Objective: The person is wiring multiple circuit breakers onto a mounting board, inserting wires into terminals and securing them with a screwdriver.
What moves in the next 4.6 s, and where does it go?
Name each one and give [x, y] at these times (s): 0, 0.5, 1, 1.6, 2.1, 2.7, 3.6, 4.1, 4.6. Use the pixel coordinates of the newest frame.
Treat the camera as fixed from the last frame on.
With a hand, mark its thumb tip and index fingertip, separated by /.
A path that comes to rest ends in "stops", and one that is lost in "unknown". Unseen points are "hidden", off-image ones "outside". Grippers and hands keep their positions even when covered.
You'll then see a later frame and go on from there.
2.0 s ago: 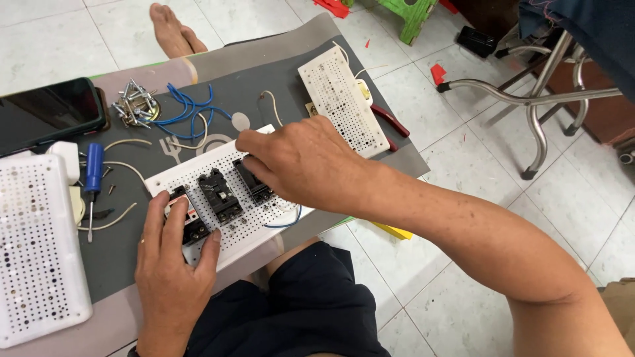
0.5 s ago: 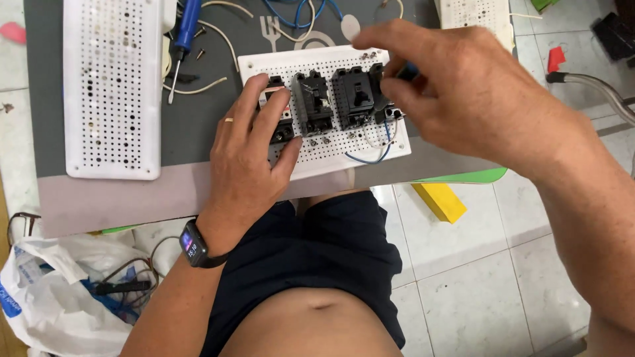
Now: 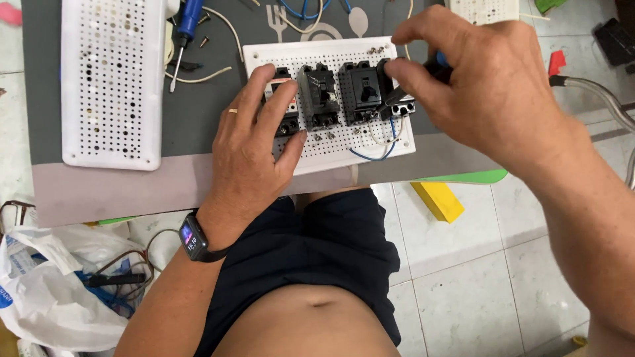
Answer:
right hand: [398, 65]/[399, 35] [417, 79]/[383, 42] [412, 57]/[411, 51] [401, 77]/[394, 44] [414, 79]/[386, 47] [412, 71]/[388, 50] [407, 72]/[407, 55] [394, 64]/[394, 38] [406, 73]/[396, 40]

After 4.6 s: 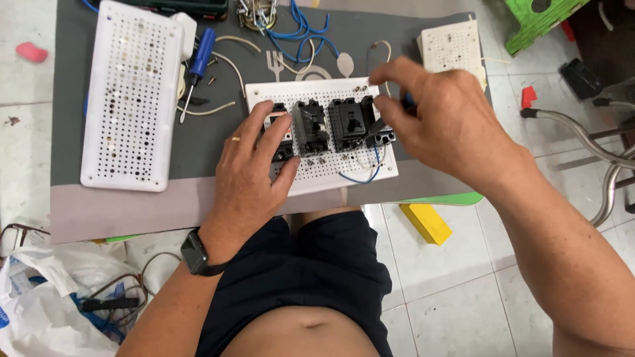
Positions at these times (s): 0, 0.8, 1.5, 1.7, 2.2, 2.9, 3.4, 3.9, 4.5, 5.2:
blue-handled screwdriver with black shaft: [399, 109] [400, 97] hidden hidden hidden [390, 117] [395, 111] [381, 120] [386, 110] [393, 115]
right hand: [384, 104]/[375, 78] [378, 96]/[384, 79] [381, 107]/[379, 87] [385, 114]/[361, 84] [371, 119]/[371, 82] [389, 121]/[370, 81] [381, 115]/[374, 76] [391, 121]/[356, 87] [374, 101]/[375, 73] [387, 102]/[375, 80]

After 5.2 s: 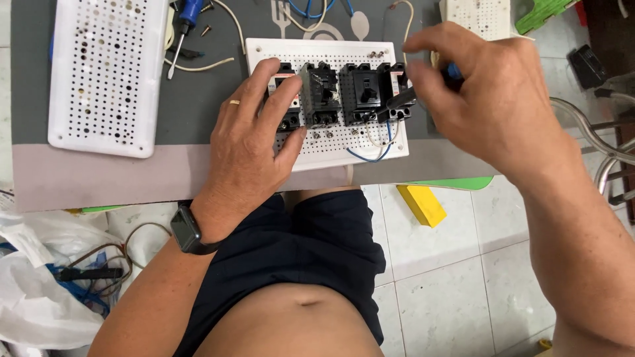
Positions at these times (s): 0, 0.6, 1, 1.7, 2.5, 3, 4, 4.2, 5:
blue-handled screwdriver with black shaft: [422, 89] [422, 90] [422, 90] [432, 87] [419, 97] [426, 98] [424, 102] [421, 102] [420, 78]
left hand: [301, 125]/[298, 83] [300, 125]/[298, 85] [301, 125]/[300, 84] [346, 264]/[357, 274] unknown
right hand: [417, 72]/[405, 45] [412, 73]/[411, 52] [428, 78]/[406, 51] [407, 88]/[417, 45] [419, 76]/[416, 56] [425, 98]/[413, 58] [418, 85]/[410, 67] [417, 91]/[413, 62] [406, 61]/[398, 52]

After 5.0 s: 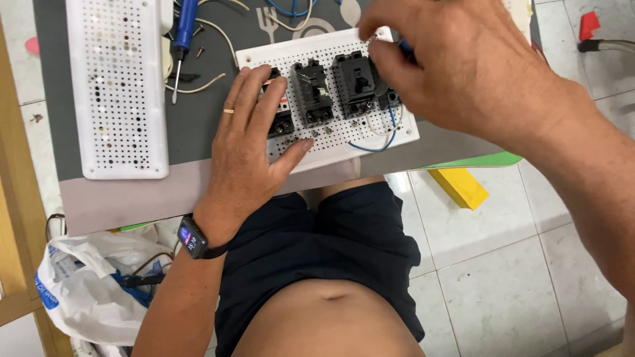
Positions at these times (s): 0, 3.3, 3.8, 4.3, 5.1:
blue-handled screwdriver with black shaft: [401, 56] hidden [398, 59] [412, 59] [416, 68]
left hand: [310, 138]/[283, 82] [302, 132]/[282, 87] [303, 132]/[285, 88] [336, 141]/[332, 140] [392, 137]/[379, 140]

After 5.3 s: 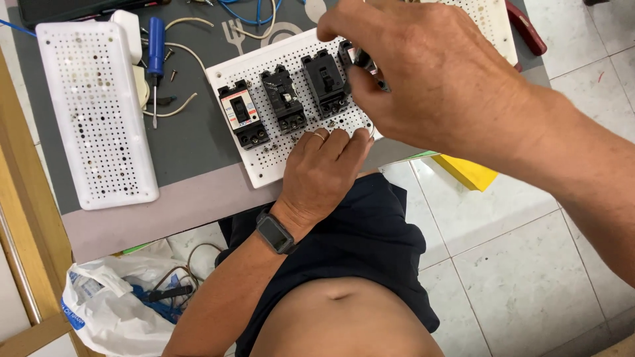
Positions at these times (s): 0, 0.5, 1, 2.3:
blue-handled screwdriver with black shaft: [363, 60] [362, 60] [365, 60] [367, 82]
left hand: [369, 130]/[357, 140] [380, 159]/[366, 154] [369, 162]/[364, 145] [364, 167]/[354, 171]
right hand: [370, 62]/[329, 34] [381, 67]/[325, 23] [371, 60]/[323, 25] [366, 77]/[335, 60]

